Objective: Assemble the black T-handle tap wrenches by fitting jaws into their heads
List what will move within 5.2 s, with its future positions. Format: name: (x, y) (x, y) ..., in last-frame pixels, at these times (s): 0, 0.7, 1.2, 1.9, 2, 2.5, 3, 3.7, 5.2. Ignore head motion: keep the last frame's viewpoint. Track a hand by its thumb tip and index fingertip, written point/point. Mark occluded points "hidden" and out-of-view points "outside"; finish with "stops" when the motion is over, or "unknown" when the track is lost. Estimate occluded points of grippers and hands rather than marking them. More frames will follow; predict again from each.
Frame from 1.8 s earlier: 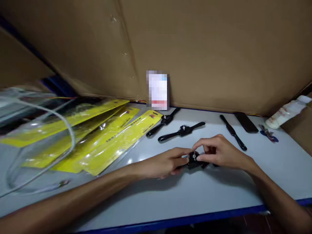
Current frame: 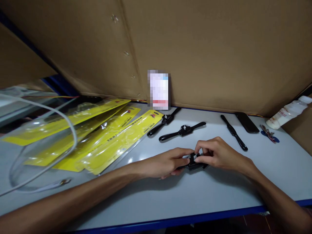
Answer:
black two-handled wrench: (195, 162) (193, 160) (194, 142) (201, 138) (198, 138) stops
black two-handled wrench: (233, 131) (233, 131) (233, 131) (216, 124) (214, 133) (201, 146) (193, 140) (193, 142) (203, 163)
grey slotted metal jaw plate: hidden hidden (206, 161) (206, 161) (206, 161) (206, 161) (205, 162) (209, 146) (201, 161)
left hand: (193, 160)/(195, 162) (194, 159)/(196, 159) (186, 150)/(187, 132) (183, 138)/(184, 128) (181, 132)/(181, 130) (198, 149)/(189, 160) (192, 144)/(184, 152) (194, 145)/(185, 153) (199, 167)/(186, 175)
right hand: (196, 161)/(197, 158) (192, 156)/(197, 158) (234, 130)/(239, 133) (224, 125)/(224, 133) (222, 131)/(224, 140) (216, 121)/(212, 130) (207, 170)/(202, 160) (206, 142)/(214, 146) (200, 152)/(196, 153)

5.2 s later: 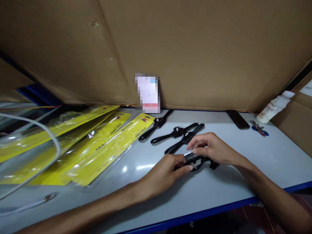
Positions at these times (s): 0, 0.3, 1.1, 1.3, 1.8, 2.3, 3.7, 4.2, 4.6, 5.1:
black two-handled wrench: (195, 162) (195, 163) (191, 138) (188, 141) (183, 141) (184, 142) (181, 142) (183, 147) stops
grey slotted metal jaw plate: (193, 160) (193, 162) (189, 137) (186, 139) (182, 141) (182, 142) (180, 142) hidden hidden hidden
small black clamp cap: (214, 165) (214, 165) (214, 165) (214, 165) (214, 165) (214, 165) (214, 163) (184, 147) stops
left hand: (193, 167)/(180, 175) (191, 169)/(180, 177) (196, 165)/(197, 156) (193, 162)/(199, 158) (186, 145)/(180, 162) (183, 143)/(180, 154) (183, 145)/(174, 154) (185, 147)/(179, 159) (183, 146)/(179, 159) (188, 148)/(180, 155)
right hand: (193, 152)/(189, 153) (196, 172)/(196, 169) (186, 141)/(189, 141) (182, 144)/(188, 143) (183, 143)/(189, 148) (188, 143)/(194, 151) (217, 167)/(218, 165) (186, 146)/(191, 149) (186, 144)/(192, 147) (185, 146)/(190, 152)

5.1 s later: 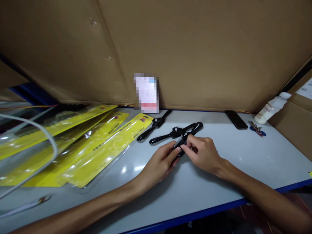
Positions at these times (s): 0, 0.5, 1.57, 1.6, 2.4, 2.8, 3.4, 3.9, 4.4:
small black clamp cap: (182, 146) (183, 142) (182, 144) (182, 143) (196, 127) (189, 140) (181, 142) (180, 145) (182, 145)
small silver thumb screw: hidden (214, 150) (208, 151) (208, 151) (208, 151) hidden hidden hidden (208, 151)
right hand: (183, 146)/(189, 152) (220, 153)/(215, 150) (207, 147)/(208, 151) (206, 144)/(207, 148) (199, 128)/(199, 133) (187, 139)/(193, 146) (183, 141)/(192, 154) (184, 140)/(200, 152) (213, 153)/(209, 152)

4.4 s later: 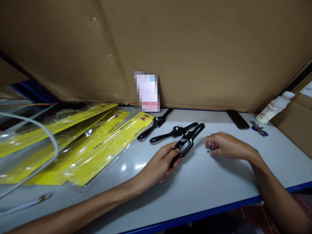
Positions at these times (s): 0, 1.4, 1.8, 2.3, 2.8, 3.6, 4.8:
black two-handled wrench: (184, 146) (183, 145) (183, 146) (185, 154) (183, 156) (184, 155) (183, 158)
small silver thumb screw: (209, 151) hidden hidden (182, 151) stops
left hand: (182, 149)/(178, 156) (185, 146)/(179, 156) (183, 146)/(177, 156) (186, 155)/(181, 160) (187, 155)/(182, 160) (186, 157)/(181, 159) (183, 157)/(184, 158)
right hand: (214, 153)/(210, 151) (190, 147)/(192, 153) (204, 137)/(199, 135) (185, 146)/(174, 142) (183, 150)/(168, 140) (184, 148)/(172, 142) (185, 152)/(184, 155)

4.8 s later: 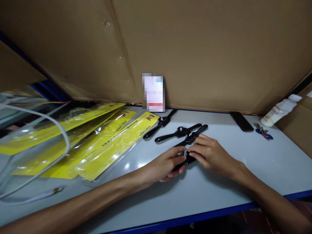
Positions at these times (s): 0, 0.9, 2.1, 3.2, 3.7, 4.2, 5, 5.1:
small silver thumb screw: (186, 153) (192, 148) hidden hidden (187, 155) stops
left hand: (187, 157)/(188, 158) (189, 158)/(193, 153) (190, 157)/(193, 159) (189, 158)/(195, 159) (190, 159)/(196, 156) (189, 159)/(195, 153) stops
right hand: (190, 152)/(188, 156) (193, 151)/(189, 153) (188, 151)/(192, 158) (188, 155)/(193, 163) (189, 156)/(191, 164) (194, 151)/(194, 159) (192, 154)/(193, 164) (193, 152)/(190, 159)

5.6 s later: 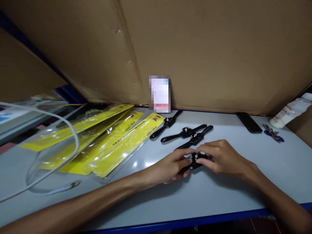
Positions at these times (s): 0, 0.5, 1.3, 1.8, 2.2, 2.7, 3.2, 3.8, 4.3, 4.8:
black two-handled wrench: (195, 161) (196, 161) (195, 161) (198, 153) (206, 144) (213, 134) (213, 134) (206, 136) (202, 128) (202, 128)
black two-handled wrench: (169, 122) (169, 122) (169, 122) (169, 122) (169, 122) (169, 122) (178, 126) (186, 126) (226, 155) (223, 154)
left hand: (194, 160)/(200, 155) (196, 162)/(200, 159) (193, 160)/(199, 155) (196, 160)/(199, 147) (195, 157)/(197, 145) (171, 131)/(174, 126) (168, 131)/(171, 124) (179, 129)/(173, 121) (198, 149)/(185, 149) (209, 150)/(194, 157)
right hand: (199, 159)/(195, 156) (197, 157)/(199, 159) (194, 154)/(198, 158) (201, 150)/(202, 151) (209, 140)/(210, 141) (215, 128)/(214, 131) (220, 131)/(218, 133) (203, 143)/(203, 140) (210, 134)/(205, 136) (191, 143)/(195, 142)

